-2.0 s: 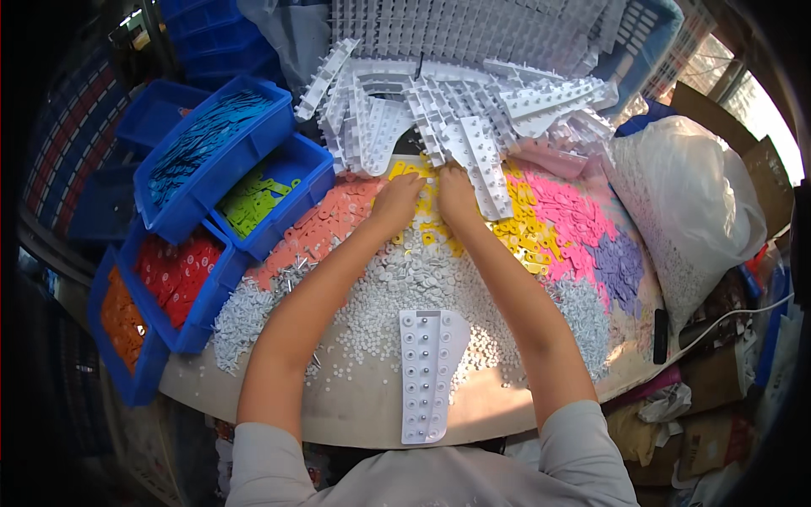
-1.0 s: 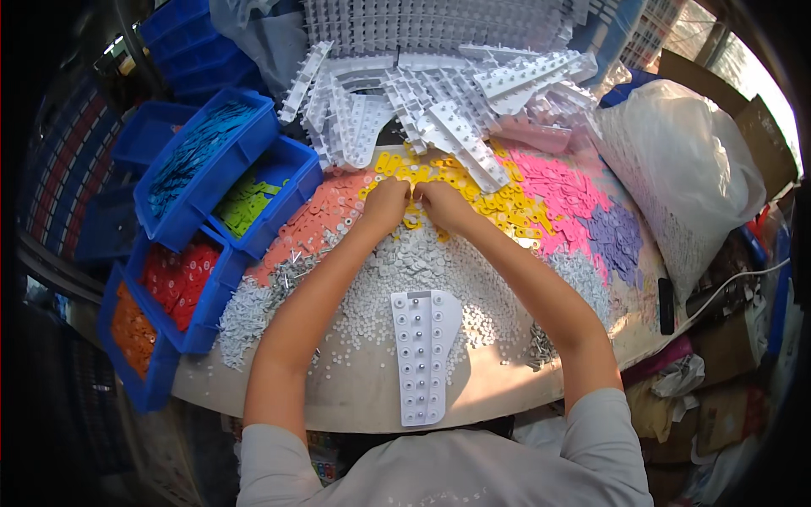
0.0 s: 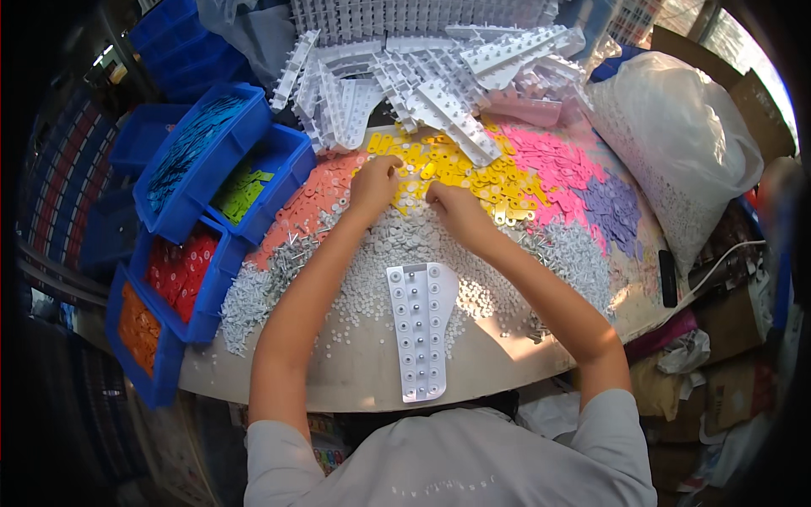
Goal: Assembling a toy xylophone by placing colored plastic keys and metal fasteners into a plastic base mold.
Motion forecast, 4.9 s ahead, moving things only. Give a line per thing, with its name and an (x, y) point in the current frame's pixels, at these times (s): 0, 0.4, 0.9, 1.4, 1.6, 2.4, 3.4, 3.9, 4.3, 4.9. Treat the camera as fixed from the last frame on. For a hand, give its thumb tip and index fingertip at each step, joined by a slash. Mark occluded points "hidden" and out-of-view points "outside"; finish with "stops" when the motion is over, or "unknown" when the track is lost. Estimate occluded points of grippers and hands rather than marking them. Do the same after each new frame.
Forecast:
small white washer: hidden (462, 271) (436, 283) stops
small white washer: hidden hidden hidden hidden hidden hidden (410, 316) (401, 300) (401, 303) (402, 308)
small white washer: hidden hidden hidden hidden hidden hidden (445, 315) (433, 293) (434, 296) (436, 300)
left hand: (395, 176)/(397, 169) (389, 289)/(391, 284) (404, 295)/(405, 290) (400, 293)/(396, 290) (377, 221)/(376, 216) (372, 188)/(371, 181) (406, 326)/(407, 320) (402, 311)/(400, 304) (405, 316)/(405, 308) (349, 216)/(349, 213)
right hand: (435, 206)/(435, 203) (470, 279)/(470, 271) (440, 289)/(442, 284) (443, 297)/(440, 287) (445, 296)/(442, 286) (454, 280)/(455, 272) (444, 322)/(443, 315) (440, 303)/(439, 297) (445, 315)/(438, 301) (446, 306)/(446, 298)

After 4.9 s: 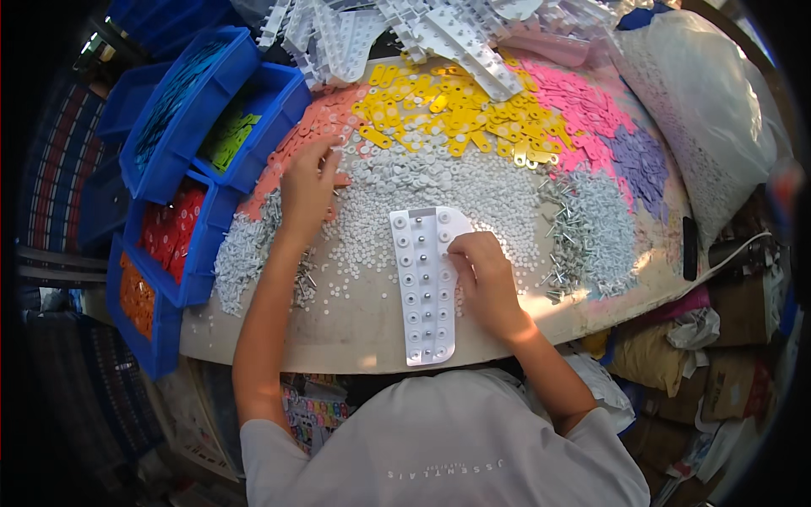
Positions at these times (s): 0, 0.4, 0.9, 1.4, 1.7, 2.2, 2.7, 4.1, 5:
left hand: (341, 159)/(341, 155) (328, 147)/(325, 140) (402, 272)/(403, 262) (405, 285)/(405, 280) (405, 285)/(401, 279) (348, 187)/(342, 184) (334, 148)/(331, 145) (409, 309)/(405, 300) (339, 137)/(337, 133)
right hand: (453, 259)/(452, 250) (490, 194)/(486, 187) (458, 139)/(462, 135) (450, 281)/(447, 273) (445, 281)/(446, 273) (448, 281)/(449, 274) (482, 229)/(480, 219) (446, 300)/(444, 292) (464, 198)/(462, 188)

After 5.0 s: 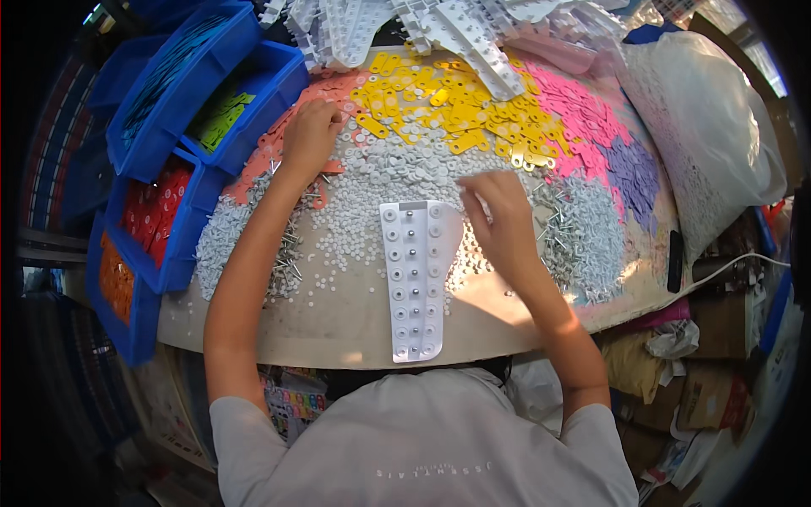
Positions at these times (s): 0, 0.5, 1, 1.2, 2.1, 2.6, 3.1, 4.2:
small white washer: hidden (387, 284) (408, 316) (409, 311) (400, 314) stops
small white washer: hidden hidden (440, 249) (434, 307) stops
small white washer: hidden hidden hidden hidden hidden hidden (380, 293) (408, 331)
left hand: (341, 122)/(339, 117) (380, 290)/(382, 279) (401, 317)/(403, 310) (403, 317)/(406, 311) (344, 139)/(346, 132) (354, 129)/(349, 122) (376, 299)/(374, 291) (408, 339)/(406, 330)
right hand: (466, 196)/(465, 186) (440, 122)/(439, 119) (453, 251)/(450, 244) (444, 309)/(441, 302) (443, 313)/(443, 306) (480, 198)/(479, 193) (430, 116)/(429, 112) (441, 332)/(439, 324)

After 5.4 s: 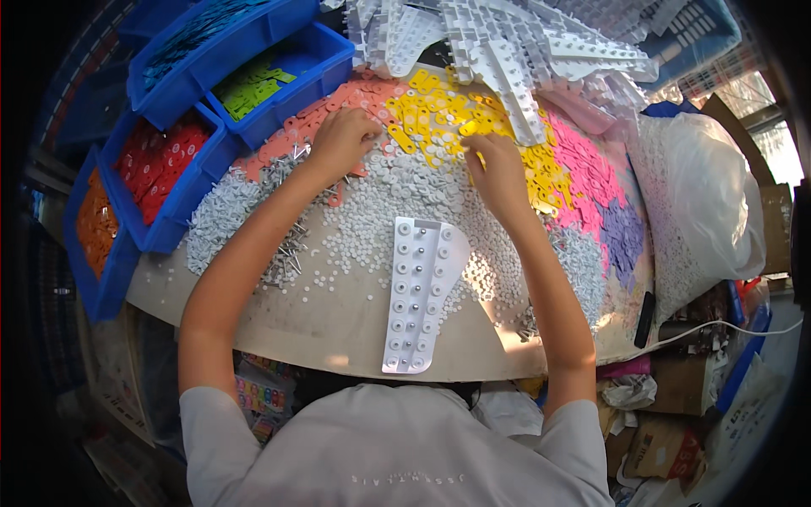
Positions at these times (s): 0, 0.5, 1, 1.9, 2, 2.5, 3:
small white washer: hidden (398, 190) (400, 362) (401, 360) (400, 359) (407, 357) hidden
left hand: (368, 143)/(370, 137) (387, 202)/(395, 190) (391, 369)/(395, 362) (398, 367)/(395, 359) (397, 367)/(394, 359) (131, 208)/(116, 194) (131, 245)/(124, 242)
right hand: (468, 155)/(468, 148) (462, 154)/(465, 149) (423, 368)/(423, 361) (423, 365)/(428, 359) (422, 366)/(426, 359) (491, 274)/(491, 266) (227, 197)/(212, 179)

